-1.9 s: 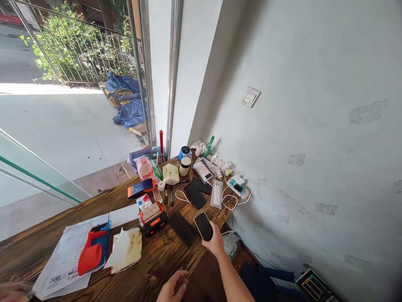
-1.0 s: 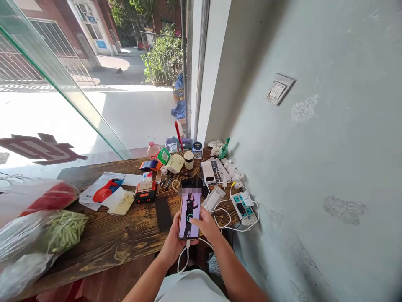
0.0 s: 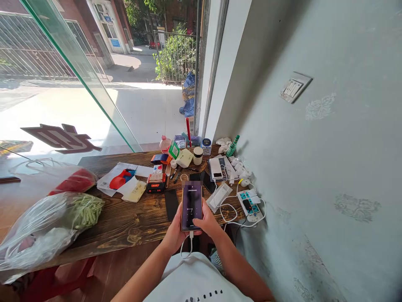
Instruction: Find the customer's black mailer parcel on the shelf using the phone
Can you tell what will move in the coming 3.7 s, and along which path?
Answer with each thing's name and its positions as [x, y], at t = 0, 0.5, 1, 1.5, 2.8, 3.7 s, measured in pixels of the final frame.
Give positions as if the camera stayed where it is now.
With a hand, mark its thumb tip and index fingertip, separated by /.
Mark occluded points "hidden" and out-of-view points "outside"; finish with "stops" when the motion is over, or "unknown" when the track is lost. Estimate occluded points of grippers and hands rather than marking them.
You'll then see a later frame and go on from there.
smartphone: [192, 206] [181, 210] [177, 215] [174, 211] [175, 199] [166, 195]
white charging cable: [188, 245] [183, 251] [178, 253] [176, 248] [177, 240] [174, 237]
left hand: [182, 208]/[187, 199] [172, 211]/[182, 200] [165, 218]/[172, 205] [163, 215]/[168, 202] [171, 221]/[167, 194] [162, 217]/[160, 193]
right hand: [191, 218]/[193, 198] [193, 211]/[196, 189] [183, 192]/[181, 189] [181, 199]/[177, 193] [177, 204]/[176, 194] [178, 205]/[178, 184]

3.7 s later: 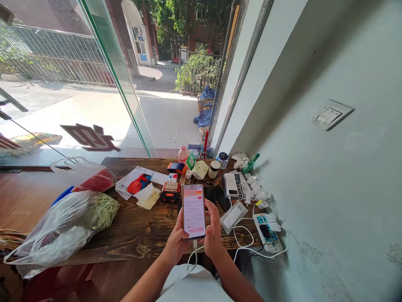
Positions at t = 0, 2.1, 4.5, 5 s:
smartphone: [193, 211] [114, 290] hidden hidden
white charging cable: [193, 258] [196, 200] hidden hidden
left hand: [188, 235]/[183, 206] outside/[103, 296] unknown
right hand: [210, 227]/[207, 203] [193, 210]/[198, 199] unknown

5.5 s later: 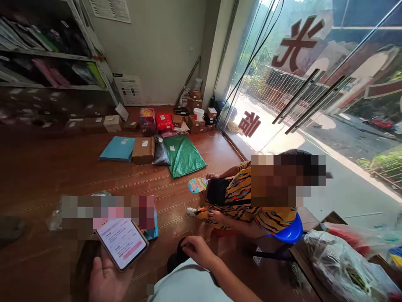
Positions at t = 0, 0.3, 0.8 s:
smartphone: hidden [132, 212] [147, 139]
right hand: [186, 249]/[182, 247] [174, 213]/[176, 215] [155, 127]/[150, 130]

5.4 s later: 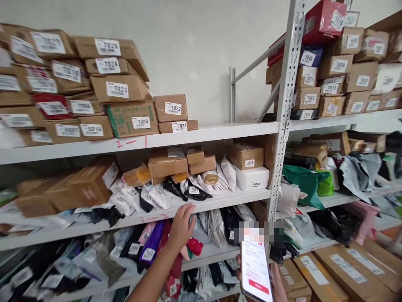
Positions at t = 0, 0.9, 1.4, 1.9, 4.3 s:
smartphone: [256, 267] [205, 195] [208, 193] [209, 194] hidden
left hand: [193, 218]/[195, 209] [189, 190]/[192, 184] [193, 181]/[192, 182] [191, 188]/[195, 187] unknown
right hand: [258, 255]/[240, 248] [202, 195]/[205, 189] [205, 193]/[207, 186] [205, 195]/[207, 187] unknown

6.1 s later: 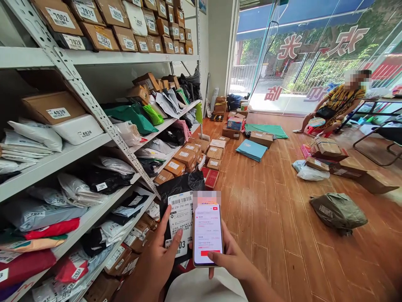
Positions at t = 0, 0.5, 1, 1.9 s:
smartphone: [207, 231] [208, 228] [206, 227] [202, 223]
black mailer parcel with white label: [180, 216] hidden hidden [199, 211]
right hand: [208, 257]/[209, 217] [209, 252]/[211, 212] [212, 246]/[207, 211] [210, 222]/[204, 210]

